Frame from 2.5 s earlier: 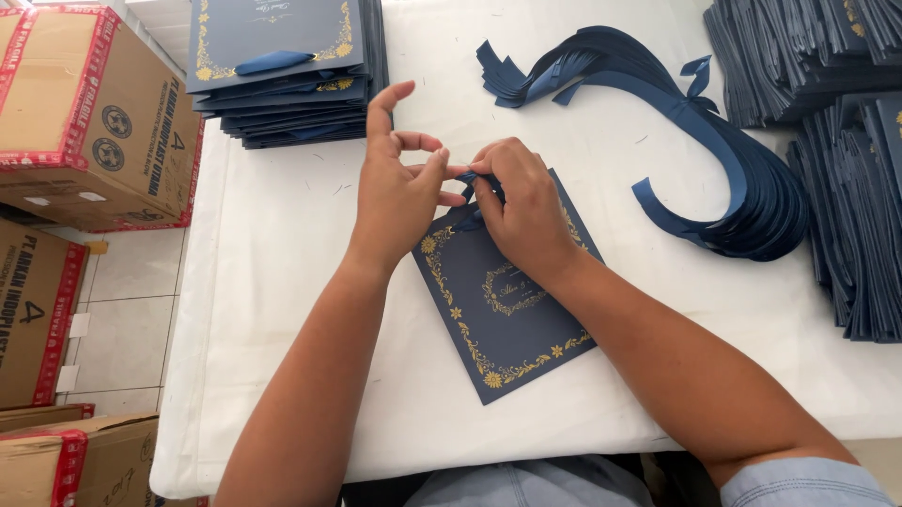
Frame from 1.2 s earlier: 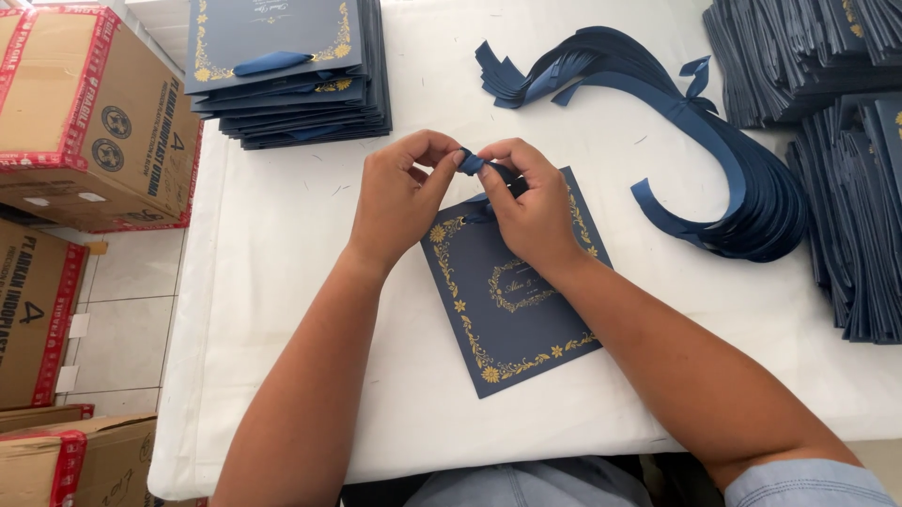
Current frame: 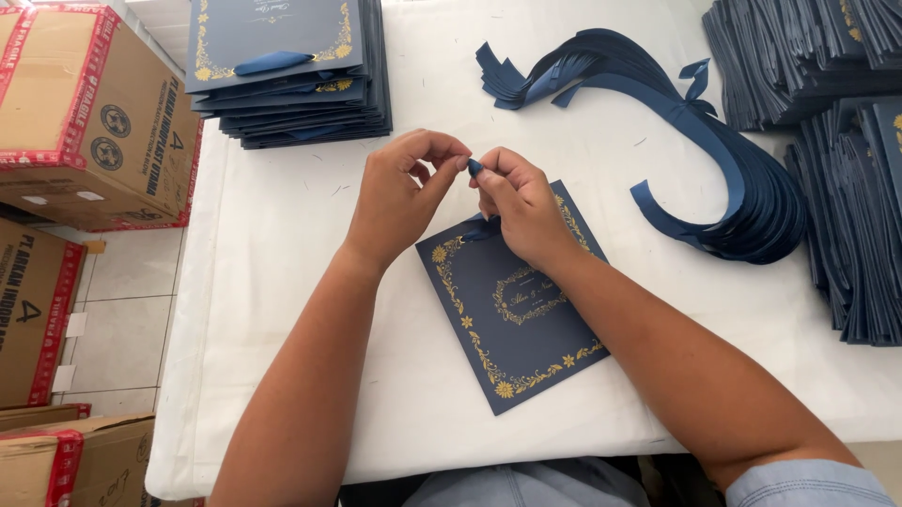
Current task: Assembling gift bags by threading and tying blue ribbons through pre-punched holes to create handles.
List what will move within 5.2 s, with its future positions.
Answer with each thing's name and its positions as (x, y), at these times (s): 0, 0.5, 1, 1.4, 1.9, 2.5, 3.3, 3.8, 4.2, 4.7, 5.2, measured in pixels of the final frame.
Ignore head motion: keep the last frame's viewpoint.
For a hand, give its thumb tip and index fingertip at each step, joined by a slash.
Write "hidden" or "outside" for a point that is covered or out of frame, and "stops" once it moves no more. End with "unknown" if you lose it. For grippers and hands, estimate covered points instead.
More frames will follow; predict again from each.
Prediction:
navy gift bag with gold floral print: (524, 296) (526, 298) (533, 303) (533, 302) (528, 304) (529, 304) (527, 304) (539, 308) stops
blue satin ribbon handle: (475, 168) (478, 169) (473, 164) (488, 154) (503, 167) (508, 166) (479, 155) (481, 161) (495, 167) (487, 170) (491, 177)
left hand: (466, 156)/(469, 150) (469, 162)/(474, 157) (464, 159)/(466, 123) (483, 172)/(493, 145) (496, 178)/(501, 198) (488, 180)/(502, 193) (469, 153)/(460, 151) (483, 171)/(484, 164) (484, 171)/(488, 174) (488, 168)/(489, 185) (490, 171)/(491, 188)
right hand: (483, 169)/(471, 185) (484, 165)/(471, 180) (481, 167)/(467, 171) (479, 161)/(485, 157) (480, 183)/(487, 169) (490, 175)/(495, 168) (490, 170)/(487, 176) (497, 170)/(494, 174) (504, 166)/(499, 180) (489, 169)/(489, 181) (483, 179)/(483, 166)

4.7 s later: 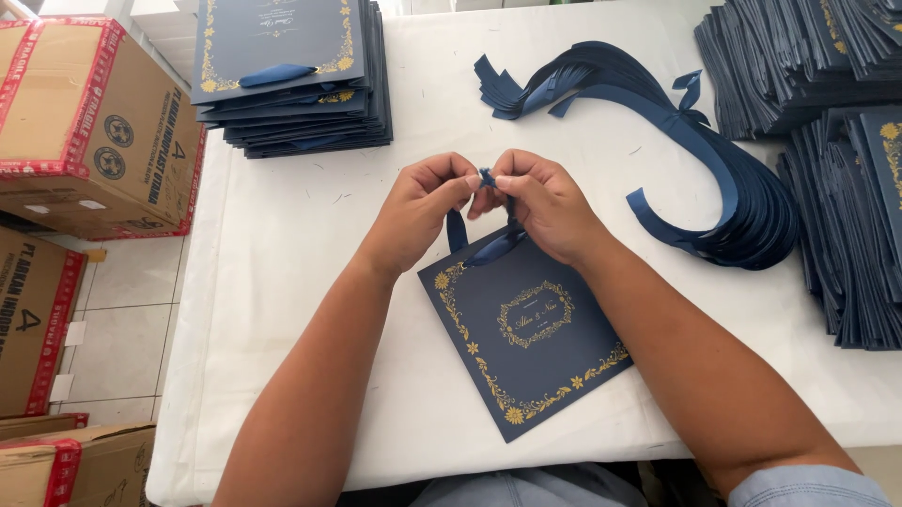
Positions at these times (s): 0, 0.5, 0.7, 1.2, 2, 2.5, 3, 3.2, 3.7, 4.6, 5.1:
navy gift bag with gold floral print: (536, 314) (536, 314) (536, 314) (536, 314) (530, 319) (552, 303) (578, 363) (594, 362) (552, 344) (463, 116) (330, 87)
blue satin ribbon handle: (486, 179) (490, 186) (492, 194) (490, 205) (458, 189) (555, 196) (558, 367) hidden hidden hidden hidden
left hand: (487, 176)/(488, 193) (489, 180)/(490, 196) (485, 178)/(486, 196) (485, 191)/(486, 206) (461, 282)/(438, 266) (459, 364)/(520, 353) (542, 457)/(565, 472) (596, 487)/(601, 491) (528, 382)/(514, 383) (359, 173)/(383, 169) (334, 196)/(306, 205)
right hand: (488, 178)/(488, 189) (482, 188)/(482, 175) (481, 199)/(488, 186) (487, 203)/(494, 196) (486, 222)/(474, 192) (599, 255)/(599, 261) (607, 396)/(611, 398) (580, 386)/(571, 378) (654, 425)/(590, 381) (556, 161)/(558, 142) unknown

